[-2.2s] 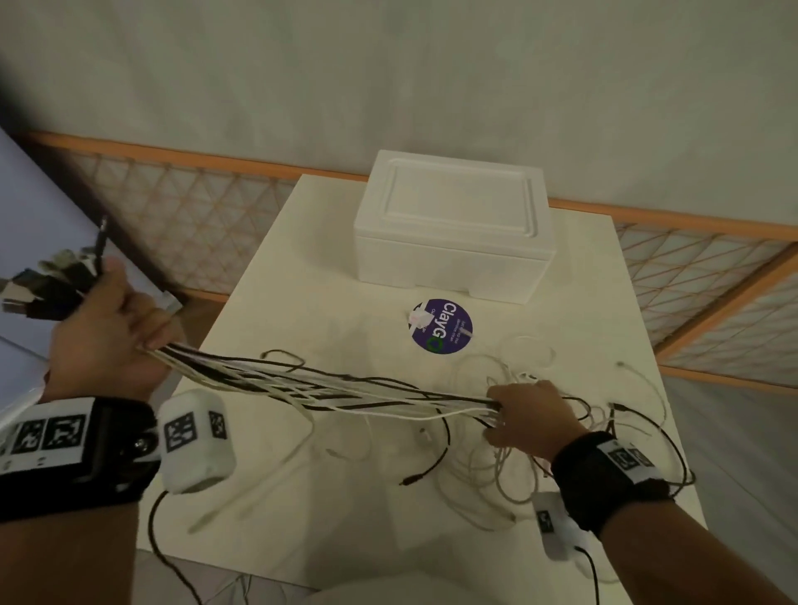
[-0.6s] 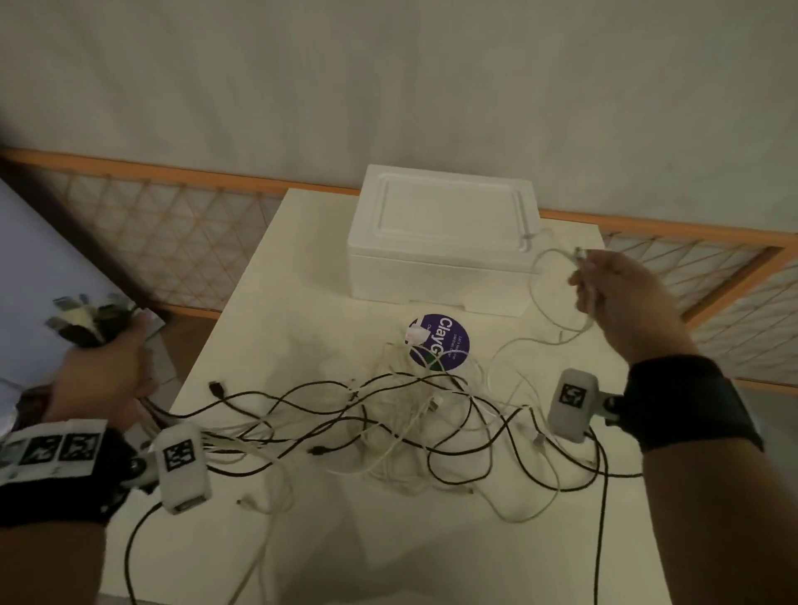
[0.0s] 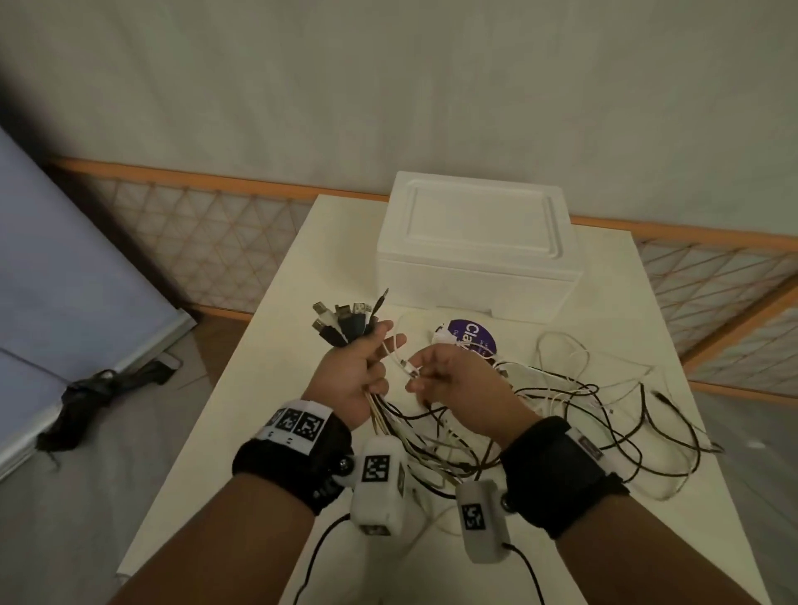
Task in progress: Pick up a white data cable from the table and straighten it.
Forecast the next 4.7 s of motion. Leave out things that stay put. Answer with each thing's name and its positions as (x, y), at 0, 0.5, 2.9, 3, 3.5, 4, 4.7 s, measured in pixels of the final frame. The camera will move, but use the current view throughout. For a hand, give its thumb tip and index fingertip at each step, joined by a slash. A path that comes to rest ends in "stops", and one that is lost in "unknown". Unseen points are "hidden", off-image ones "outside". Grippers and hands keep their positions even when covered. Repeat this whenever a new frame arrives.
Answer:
bundle of black and white data cables: (405, 424) (402, 439) (298, 418) (302, 418) (300, 419) (304, 420) (286, 427)
white data cable: (409, 369) (435, 379) (555, 365) (548, 348) (544, 316) (480, 273) (454, 393)
left hand: (385, 328)/(394, 330) (364, 330)/(371, 340) (186, 326)/(189, 344) (209, 309)/(198, 341) (196, 317)/(197, 343) (297, 295)/(290, 307) (245, 303)/(226, 328)
right hand: (411, 384)/(407, 372) (438, 394)/(432, 384) (566, 331)/(570, 351) (573, 333)/(560, 327) (607, 306)/(583, 298) (488, 280)/(491, 310) (453, 432)/(474, 367)

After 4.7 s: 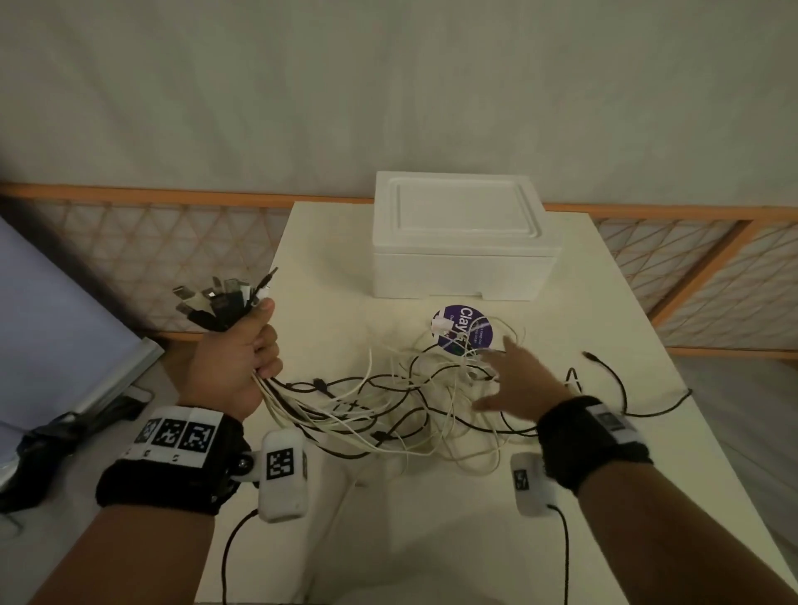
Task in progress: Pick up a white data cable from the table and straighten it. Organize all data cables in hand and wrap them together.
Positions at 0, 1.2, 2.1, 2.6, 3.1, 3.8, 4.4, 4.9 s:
bundle of black and white data cables: (324, 414) (357, 409) (324, 371) (262, 357) (297, 360) (373, 311) (468, 178) (456, 178)
white data cable: (468, 368) (614, 252) hidden hidden hidden hidden hidden hidden
left hand: (269, 298)/(254, 324) (291, 310)/(279, 331) (214, 244)/(210, 285) unknown
right hand: (473, 403)/(481, 342) (602, 244)/(581, 250) (505, 443)/(511, 395) (581, 376)/(578, 340) (575, 363)/(564, 339) (488, 312)/(474, 285) (485, 308)/(492, 278) (551, 380)/(545, 302)

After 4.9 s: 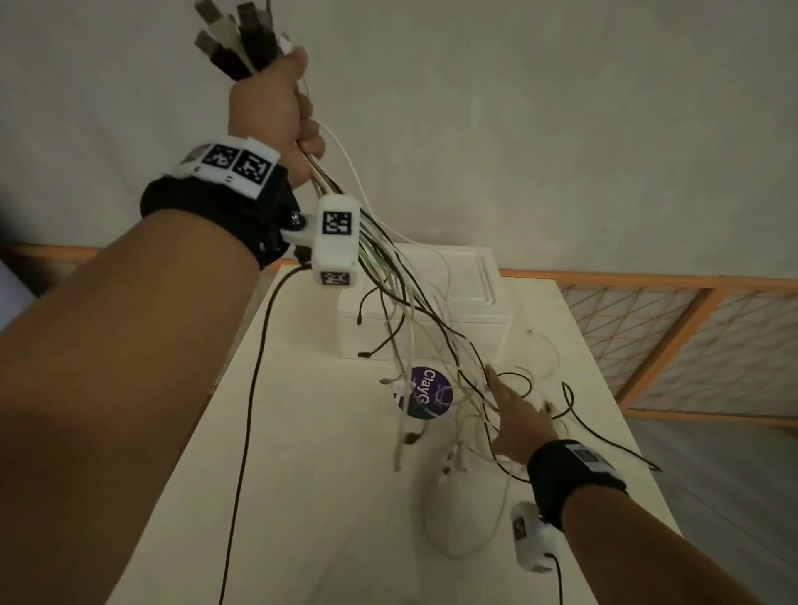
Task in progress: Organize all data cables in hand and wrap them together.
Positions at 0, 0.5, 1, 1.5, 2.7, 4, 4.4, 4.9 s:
bundle of black and white data cables: (387, 262) (373, 286) (347, 337) (337, 357) (371, 344) (354, 251) (321, 266) (375, 258)
left hand: (304, 60)/(292, 91) (363, 149)/(350, 184) (356, 230)/(358, 251) (364, 279)/(341, 293) (389, 379)/(358, 293) (295, 205)/(289, 208) (283, 217)/(272, 226) (359, 251)/(349, 259)
right hand: (495, 447)/(490, 369) (436, 290)/(460, 301) (384, 352)/(386, 359) (398, 388)/(390, 352) (379, 343)/(380, 343) (493, 423)/(489, 393) (505, 448)/(517, 417) (372, 323)/(377, 297)

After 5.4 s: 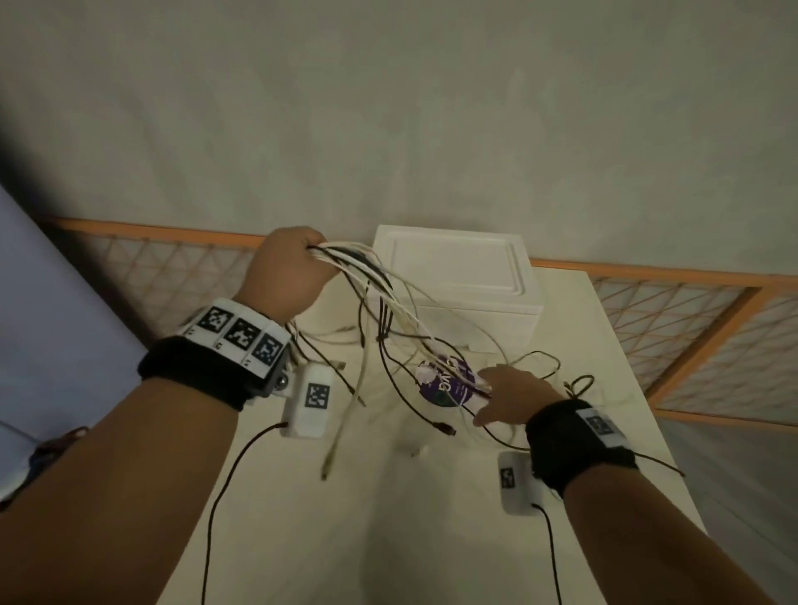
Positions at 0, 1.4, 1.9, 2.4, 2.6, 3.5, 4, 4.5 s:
bundle of black and white data cables: (374, 281) (403, 335) (355, 312) (351, 311) (352, 309) (404, 340) (382, 366) (417, 407)
left hand: (342, 261)/(338, 263) (383, 322)/(375, 331) (298, 290)/(299, 292) (282, 280)/(281, 291) (271, 277)/(269, 292) (400, 353)/(390, 333) (379, 328)/(379, 339) (373, 328)/(371, 350)
right hand: (470, 416)/(477, 385) (400, 357)/(390, 367) (500, 398)/(494, 373) (561, 421)/(572, 373) (597, 403)/(614, 383) (396, 358)/(405, 342) (377, 385)/(389, 376) (441, 460)/(457, 444)

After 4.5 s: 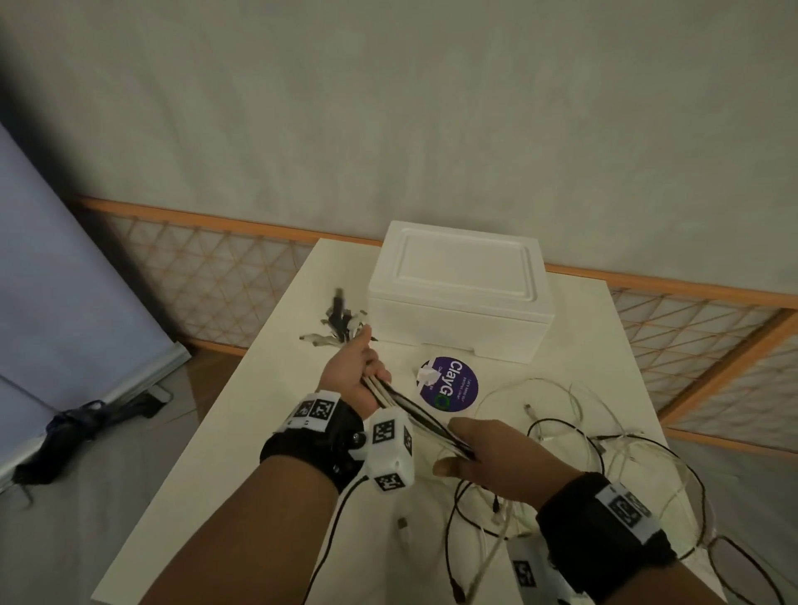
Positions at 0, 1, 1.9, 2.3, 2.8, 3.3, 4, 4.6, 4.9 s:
bundle of black and white data cables: (411, 412) (362, 367) (369, 303) (341, 273) (334, 246) (317, 240) (332, 245) (302, 271) (276, 257)
left hand: (373, 327)/(369, 350) (214, 270)/(225, 297) (332, 304)/(330, 303) (273, 221)/(272, 216) (257, 220)/(246, 218) (287, 244)/(279, 249) (300, 230)/(300, 226) (274, 265)/(261, 271) (244, 251)/(228, 254)
right hand: (431, 468)/(449, 453) (478, 398)/(494, 399) (432, 375)/(437, 346) (501, 421)/(505, 413) (558, 399)/(563, 404) (524, 350)/(580, 314) (502, 440)/(503, 410) (520, 419)/(550, 378) (542, 495)/(570, 447)

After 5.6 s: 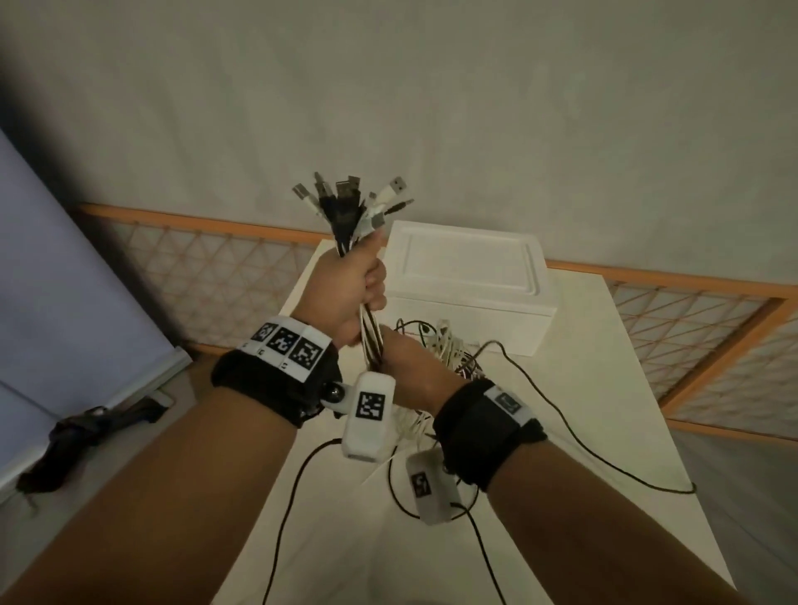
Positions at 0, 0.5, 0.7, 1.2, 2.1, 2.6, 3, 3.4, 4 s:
bundle of black and white data cables: (370, 331) (395, 338) (424, 334) (372, 389) (340, 409) (349, 404) (350, 372) (347, 353) (350, 357)
left hand: (379, 227)/(369, 264) (256, 255)/(259, 281) (290, 292)/(295, 311) (403, 363)/(402, 347) (377, 390)/(380, 375) (365, 373)/(367, 387) (373, 329)/(377, 330) (339, 339)/(337, 308) (338, 337)/(339, 307)
right hand: (358, 382)/(359, 346) (514, 372)/(519, 369) (575, 329)/(562, 318) (376, 306)/(373, 285) (306, 339)/(310, 319) (313, 356)/(313, 310) (337, 395)/(334, 353) (348, 378)/(344, 375) (335, 377)/(342, 377)

